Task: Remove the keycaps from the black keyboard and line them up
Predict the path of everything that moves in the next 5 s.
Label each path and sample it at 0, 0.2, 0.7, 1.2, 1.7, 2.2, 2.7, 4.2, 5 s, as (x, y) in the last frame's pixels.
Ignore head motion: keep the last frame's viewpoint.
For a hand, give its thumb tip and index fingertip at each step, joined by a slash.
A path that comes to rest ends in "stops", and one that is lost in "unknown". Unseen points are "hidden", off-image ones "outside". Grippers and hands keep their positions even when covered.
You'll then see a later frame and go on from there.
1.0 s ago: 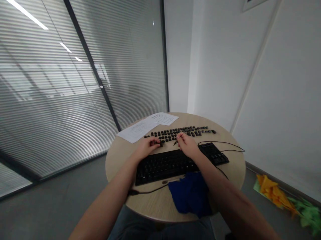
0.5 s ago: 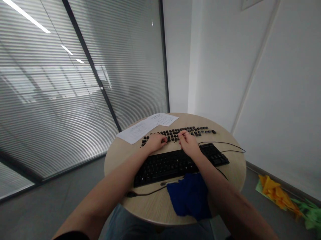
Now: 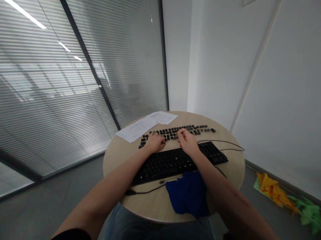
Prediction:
wire keycap puller: (178, 138) (178, 138) (172, 150) (175, 158) (175, 158) (173, 160) (171, 162) (169, 157) (181, 147)
black keycap: hidden hidden hidden hidden hidden hidden hidden (164, 157) (170, 141)
left hand: (163, 144)/(163, 144) (161, 140)/(160, 140) (154, 149)/(154, 151) (159, 155)/(159, 155) (159, 156)/(159, 155) (159, 156)/(159, 155) (158, 156)/(158, 155) (162, 160)/(164, 157) (169, 143)/(170, 143)
right hand: (178, 132)/(178, 136) (178, 132)/(178, 136) (170, 141)/(171, 146) (175, 150)/(176, 154) (175, 149)/(176, 154) (172, 155)/(173, 160) (170, 157)/(170, 162) (172, 152)/(171, 156) (184, 143)/(183, 149)

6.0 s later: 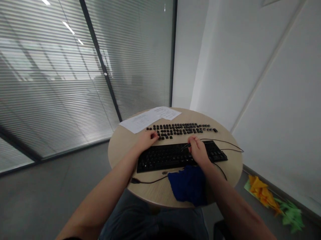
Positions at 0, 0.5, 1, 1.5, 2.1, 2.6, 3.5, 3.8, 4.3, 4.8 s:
wire keycap puller: (187, 147) (181, 152) (180, 152) (178, 155) (179, 153) (179, 149) (181, 146) (183, 142) (190, 139) (191, 139)
black keycap: hidden hidden hidden hidden (174, 156) (173, 150) (175, 147) (175, 141) (175, 131) (176, 134)
left hand: (158, 137)/(156, 139) (162, 144)/(161, 145) (161, 146)/(161, 147) (161, 146)/(161, 147) (161, 146)/(161, 147) (170, 149)/(170, 148) (174, 152)/(175, 150) (175, 143)/(175, 141) (175, 134)/(177, 133) (174, 136)/(174, 136)
right hand: (190, 138)/(188, 145) (180, 144)/(181, 150) (180, 145)/(181, 150) (176, 149)/(178, 155) (182, 144)/(182, 150) (183, 142)/(182, 147) (185, 139)/(182, 146) (190, 137)/(186, 142) (197, 134)/(194, 140) (197, 134)/(194, 139)

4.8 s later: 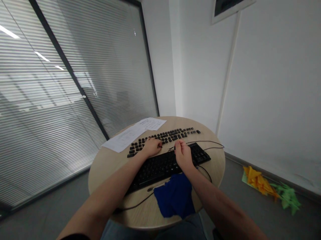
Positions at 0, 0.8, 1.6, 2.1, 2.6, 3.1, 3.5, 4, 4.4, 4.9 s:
wire keycap puller: (172, 148) (172, 150) (170, 161) (167, 163) (166, 164) (168, 162) (163, 161) (162, 161) (169, 153) (173, 149)
black keycap: (161, 145) hidden (155, 150) stops
black keycap: hidden hidden hidden hidden hidden (161, 166) (154, 164) (154, 164) (151, 154) (165, 144)
left hand: (160, 148)/(160, 147) (155, 145)/(156, 144) (148, 159)/(149, 160) (149, 160)/(150, 161) (149, 160)/(149, 162) (149, 160)/(149, 162) (156, 166)/(157, 164) (156, 166)/(157, 164) (152, 156)/(154, 153) (165, 147)/(166, 146)
right hand: (177, 142)/(175, 148) (177, 143)/(176, 149) (168, 152)/(170, 159) (165, 156)/(169, 163) (164, 156)/(167, 164) (171, 150)/(171, 158) (165, 153)/(166, 159) (162, 154)/(163, 161) (173, 145)/(172, 152) (178, 141)/(176, 148)

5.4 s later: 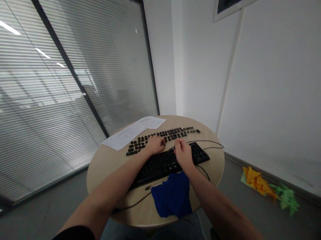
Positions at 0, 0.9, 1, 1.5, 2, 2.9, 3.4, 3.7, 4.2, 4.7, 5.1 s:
wire keycap puller: (173, 149) (167, 153) (166, 152) (172, 160) (169, 164) (170, 165) (171, 163) (170, 161) (168, 159) stops
left hand: (163, 145)/(163, 144) (144, 154)/(146, 155) (145, 156)/(147, 156) (148, 159)/(150, 160) (148, 159)/(150, 160) (148, 159)/(150, 159) (148, 159)/(150, 159) (148, 159)/(150, 159) (155, 161)/(157, 161) (162, 165)/(165, 164) (162, 164)/(164, 163)
right hand: (176, 140)/(175, 147) (169, 145)/(172, 150) (167, 145)/(171, 148) (173, 148)/(174, 154) (169, 152)/(172, 158) (168, 159)/(170, 164) (172, 152)/(173, 159) (174, 150)/(175, 156) (172, 151)/(173, 157) stops

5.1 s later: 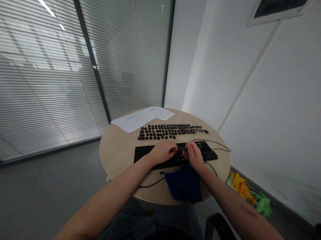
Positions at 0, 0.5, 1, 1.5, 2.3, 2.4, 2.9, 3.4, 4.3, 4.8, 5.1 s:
wire keycap puller: (182, 149) (182, 151) (182, 151) (188, 146) (193, 144) (194, 144) (193, 144) (193, 144) (187, 152) stops
black keycap: (176, 150) (177, 152) (175, 152) (175, 143) (183, 134) (183, 134) (182, 134) (181, 133) (179, 136) stops
left hand: (174, 153)/(177, 153) (175, 153)/(176, 152) (174, 155)/(176, 153) (170, 146)/(173, 144) (179, 137)/(180, 137) (179, 137)/(179, 137) (179, 136)/(178, 136) (177, 131)/(175, 131) (159, 143)/(159, 145) stops
right hand: (187, 144)/(186, 149) (187, 144)/(185, 149) (186, 144)/(184, 150) (196, 140)/(192, 146) (201, 139)/(196, 144) (201, 139)/(196, 144) (200, 139)/(196, 145) (201, 139)/(196, 145) (190, 143)/(189, 149) stops

